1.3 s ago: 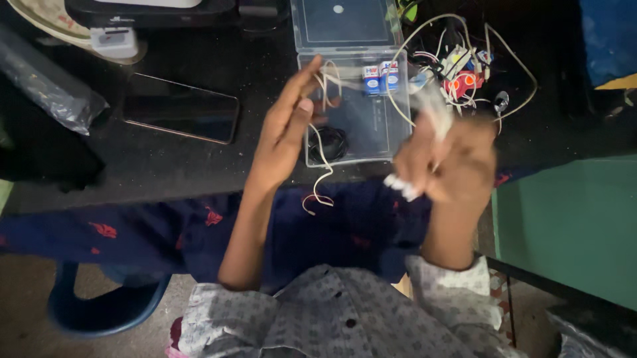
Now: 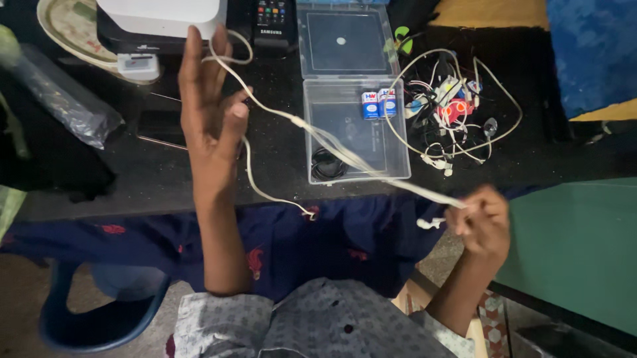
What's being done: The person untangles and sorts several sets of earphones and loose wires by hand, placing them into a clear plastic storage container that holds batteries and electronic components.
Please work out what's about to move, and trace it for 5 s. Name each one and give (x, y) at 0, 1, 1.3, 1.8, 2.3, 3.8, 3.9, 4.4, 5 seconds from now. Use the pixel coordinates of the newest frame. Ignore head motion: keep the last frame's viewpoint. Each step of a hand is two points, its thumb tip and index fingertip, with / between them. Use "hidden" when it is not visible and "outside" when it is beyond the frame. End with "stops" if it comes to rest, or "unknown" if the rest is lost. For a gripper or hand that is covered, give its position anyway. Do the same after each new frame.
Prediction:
white wired earphones: (304, 125) (326, 118) (328, 154) (322, 158) (330, 158) (323, 165) (319, 163) (251, 177) (299, 196)
left hand: (245, 111)/(189, 43) (198, 96)/(180, 68) (286, 122)/(277, 105) (315, 140)/(307, 118) (315, 148)/(311, 136) (318, 161)/(315, 153) (318, 161)/(317, 153) (202, 142)/(211, 141) (264, 146)/(277, 155)
right hand: (472, 202)/(468, 202) (488, 151)/(488, 146) (459, 135)/(463, 133) (331, 152)/(335, 142) (338, 150)/(334, 151) (329, 158)/(331, 149) (329, 163)/(329, 151) (350, 214)/(342, 216) (330, 247)/(326, 250)

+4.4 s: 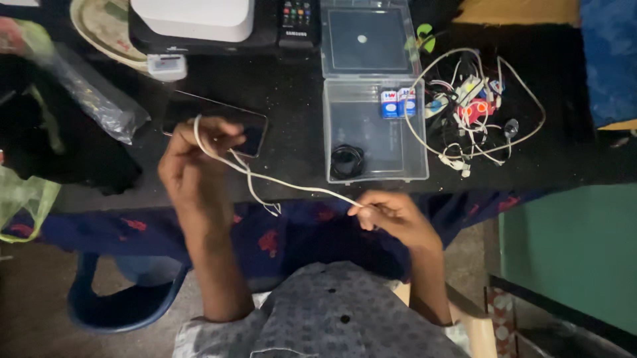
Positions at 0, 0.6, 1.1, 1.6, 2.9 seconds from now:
white wired earphones: (261, 176) (309, 197) (488, 76) (456, 54) (510, 79)
left hand: (210, 143)/(220, 141) (273, 149)/(286, 157) (346, 132)/(355, 109) (358, 158)/(370, 130) (349, 160)/(362, 135)
right hand: (361, 212)/(352, 214) (340, 245)/(336, 248) outside/(601, 80) (522, 10)/outside (465, 80)/(466, 80)

